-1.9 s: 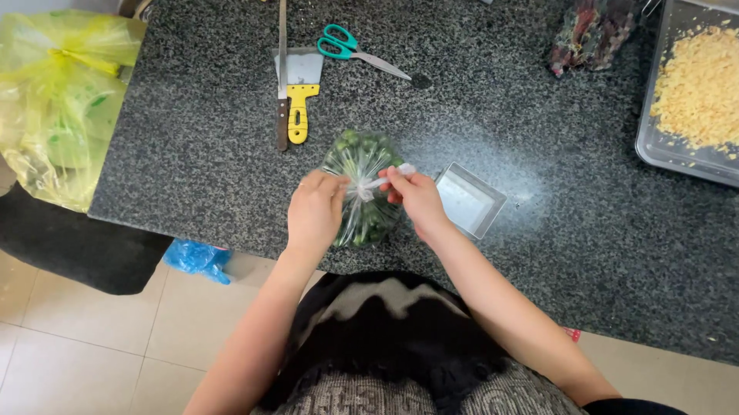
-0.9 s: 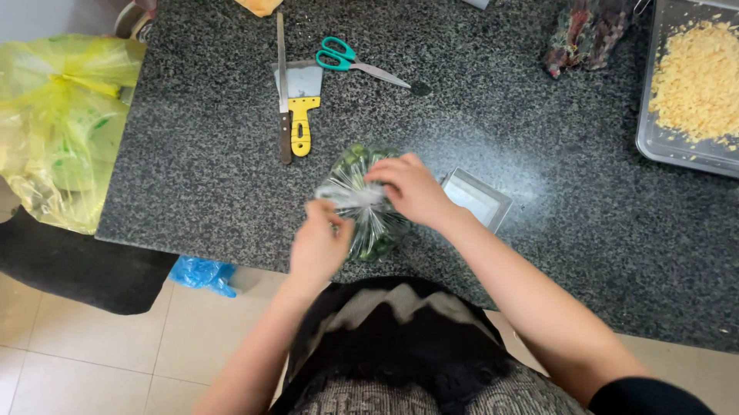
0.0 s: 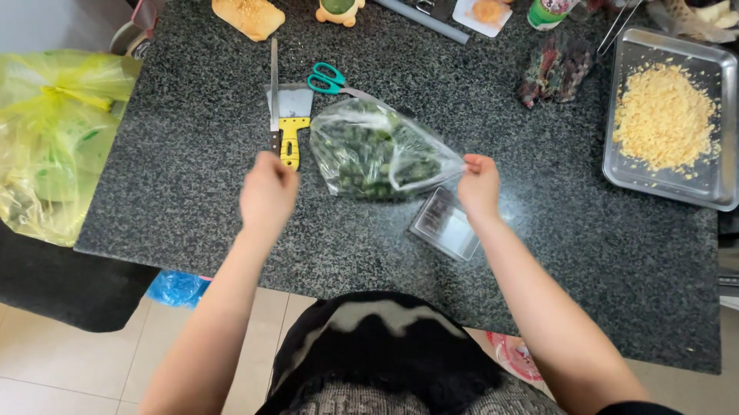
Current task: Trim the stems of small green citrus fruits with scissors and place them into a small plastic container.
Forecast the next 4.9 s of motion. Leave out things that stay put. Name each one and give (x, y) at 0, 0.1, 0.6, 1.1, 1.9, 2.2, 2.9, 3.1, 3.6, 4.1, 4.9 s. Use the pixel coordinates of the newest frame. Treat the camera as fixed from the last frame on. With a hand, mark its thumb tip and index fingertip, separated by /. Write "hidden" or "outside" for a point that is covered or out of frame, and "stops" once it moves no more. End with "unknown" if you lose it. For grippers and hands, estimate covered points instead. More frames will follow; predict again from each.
clear plastic bag of green citrus: (372, 150) (376, 153) (379, 154) (383, 177) (379, 168) stops
handful of small green citrus: hidden hidden hidden hidden hidden hidden (432, 177) (416, 181) hidden hidden (425, 207)
left hand: (288, 172)/(283, 174) (323, 176)/(324, 161) (341, 171)/(354, 166) (341, 230)/(323, 185) (364, 203)/(367, 185) (362, 206)/(364, 190) (327, 183)/(342, 184) (316, 179)/(330, 181) (343, 174)/(355, 166) (381, 197)/(378, 178) (370, 193)/(375, 198)
right hand: (467, 172)/(465, 159) (459, 171)/(456, 151) (415, 194)/(410, 172) (474, 175)/(480, 170) (429, 183)/(434, 172) (405, 190)/(398, 177) (425, 163)/(420, 161) (411, 167)/(396, 164) (399, 178)/(396, 171) (439, 179)/(428, 167) (418, 217)/(428, 203)

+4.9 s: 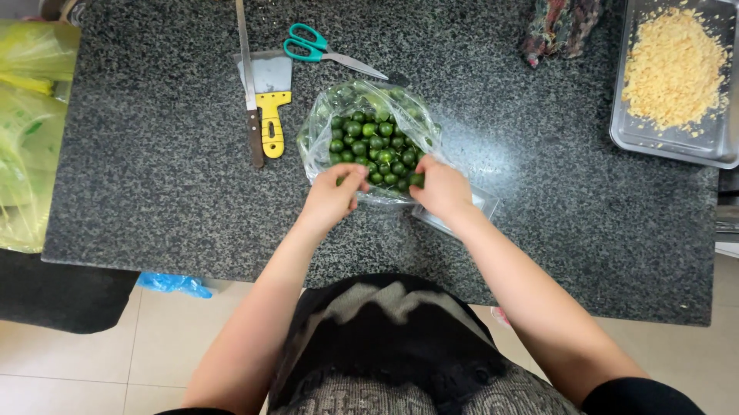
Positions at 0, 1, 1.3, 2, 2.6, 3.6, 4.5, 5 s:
handful of small green citrus: (417, 180) hidden hidden (454, 207) (425, 197) (425, 197) hidden hidden
handful of small green citrus: hidden hidden hidden hidden (389, 199) (467, 200) stops
left hand: (360, 171)/(365, 175) (368, 209)/(367, 205) (372, 195)/(375, 192) (384, 199)/(391, 189) (377, 205)/(385, 194) (464, 208)/(458, 185) (329, 198)/(330, 185) (351, 178)/(359, 173)
right hand: (410, 191)/(420, 175) (411, 185)/(416, 185) (410, 194)/(419, 188) (453, 193)/(457, 195) (490, 203)/(483, 188) (490, 209)/(482, 193) (384, 186)/(376, 157) (385, 178)/(382, 164)

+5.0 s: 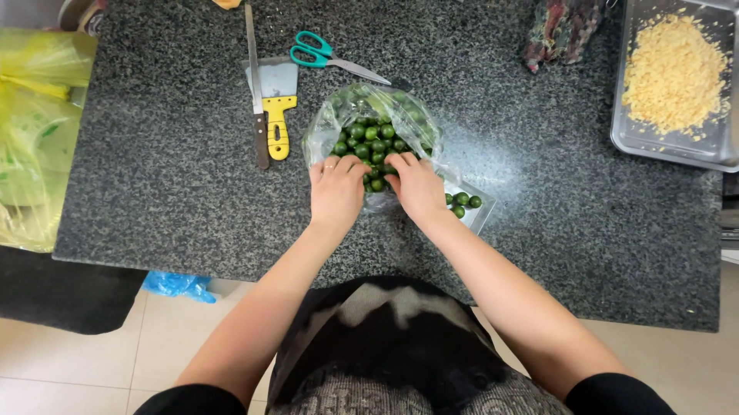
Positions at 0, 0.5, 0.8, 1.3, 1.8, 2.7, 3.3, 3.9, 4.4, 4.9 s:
teal-handled scissors: (335, 62) (335, 62) (335, 62) (335, 62) (341, 49) (335, 153) (332, 216) (333, 234) (327, 226) (322, 223)
small green citrus fruit: hidden (396, 165) (385, 179) (339, 174) (234, 207) (283, 155) (311, 191) (255, 198) (277, 203) (279, 206)
left hand: (358, 177)/(366, 173) (375, 176)/(384, 153) (389, 189)/(389, 165) (337, 175)/(341, 162) (219, 215)/(243, 203) (254, 159)/(287, 135) (299, 189)/(312, 179) (244, 201)/(246, 189) (270, 207)/(233, 197) (269, 209)/(240, 206)
right hand: (391, 177)/(389, 164) (408, 157)/(404, 170) (399, 167)/(394, 188) (385, 144)/(378, 138) (316, 41)/(314, 25) (362, 190)/(380, 181) (342, 253)/(334, 233) (353, 261)/(331, 228) (348, 252)/(329, 219) (340, 250)/(324, 219)

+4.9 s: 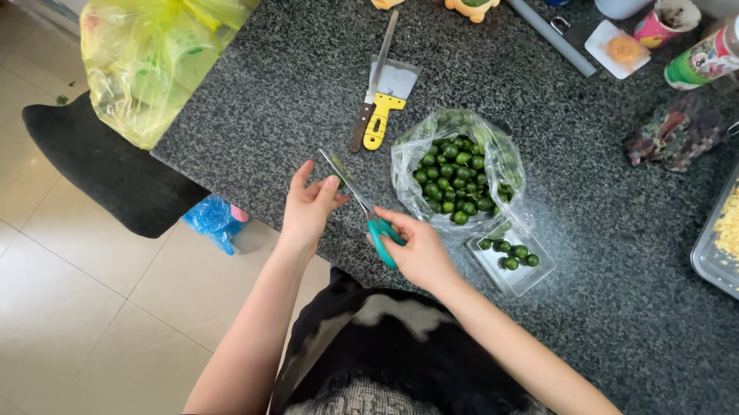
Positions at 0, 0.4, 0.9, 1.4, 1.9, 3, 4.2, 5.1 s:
teal-handled scissors: (368, 211) (377, 212) (391, 214) (395, 221) (395, 225) (603, 334) (596, 330) (605, 329)
small green citrus fruit: (337, 181) (335, 181) (480, 247) hidden hidden hidden hidden hidden
small green citrus fruit: hidden hidden hidden hidden (516, 274) (577, 281) (543, 270) hidden
left hand: (330, 179)/(305, 168) (324, 185)/(324, 172) (473, 254)/(485, 234) (511, 266)/(521, 274) (507, 281)/(516, 270) (578, 292)/(573, 269) (531, 268)/(533, 263) (576, 282)/(570, 260)
right hand: (374, 239)/(372, 207) (379, 243)/(384, 215) (395, 246)/(402, 225) (386, 251)/(393, 216) (382, 261)/(389, 221) (543, 342)/(585, 330) (571, 326)/(563, 324) (559, 339)/(584, 321)

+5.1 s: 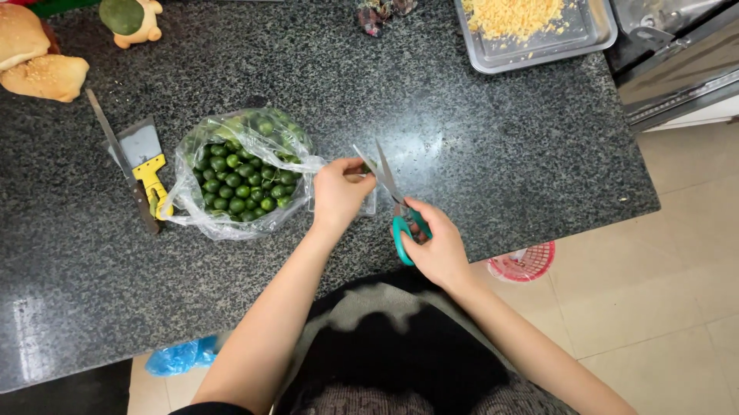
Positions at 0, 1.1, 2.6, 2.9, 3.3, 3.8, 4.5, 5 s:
teal-handled scissors: (398, 204) (406, 202) (393, 204) (396, 204) (406, 207) (418, 197) (435, 193) (434, 190)
small clear plastic container: (346, 189) (346, 189) (346, 189) (346, 189) (346, 189) (341, 192) (377, 195) (377, 195)
small green citrus fruit: (366, 169) (350, 177) hidden hidden hidden hidden hidden hidden
left hand: (373, 179)/(362, 164) (360, 197)/(353, 181) (375, 182)/(360, 166) (377, 183)/(363, 167) (379, 184)/(366, 169) (377, 210)/(370, 200) (324, 197)/(330, 190) (310, 185)/(317, 177)
right hand: (398, 234)/(405, 202) (398, 221)/(411, 203) (399, 237)/(402, 199) (403, 234)/(405, 199) (406, 234)/(408, 206) (408, 216)/(422, 201) (423, 207)/(438, 196) (424, 207)/(438, 196)

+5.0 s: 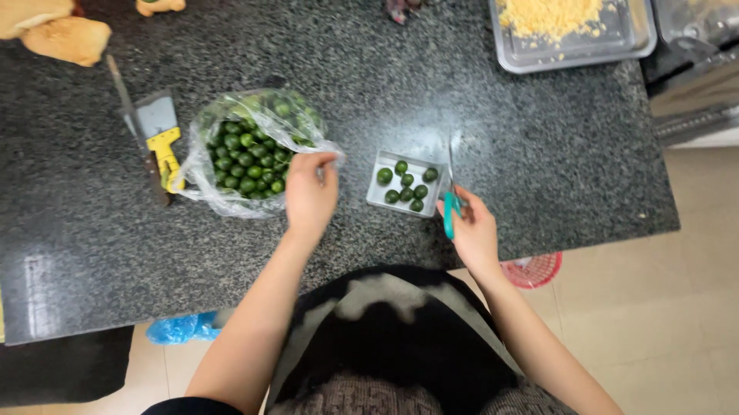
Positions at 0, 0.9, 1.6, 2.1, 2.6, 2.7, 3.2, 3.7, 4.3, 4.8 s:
teal-handled scissors: (451, 184) (451, 179) (425, 191) (431, 187) (449, 183) (448, 182) (439, 183) (433, 184) (432, 185) (441, 184)
small green citrus fruit: hidden (291, 173) (401, 151) (409, 153) hidden hidden hidden hidden hidden hidden
small green citrus fruit: hidden hidden hidden hidden hidden hidden (290, 168) (313, 156) (411, 150) (423, 149)
left hand: (328, 169)/(336, 161) (297, 182)/(291, 165) (399, 149)/(396, 141) (407, 151)/(403, 145) (365, 174)/(370, 168) (335, 170)/(344, 164) (297, 176)/(292, 163) (308, 159)/(304, 146) (412, 155)/(406, 143) (428, 154)/(419, 143)
right hand: (440, 200)/(455, 190) (437, 199)/(454, 188) (420, 224)/(432, 187) (436, 220)/(440, 183) (439, 199)/(454, 188) (439, 201)/(453, 192) (432, 204)/(447, 192) (425, 208)/(437, 194) (418, 213)/(436, 186) (430, 207)/(446, 183)

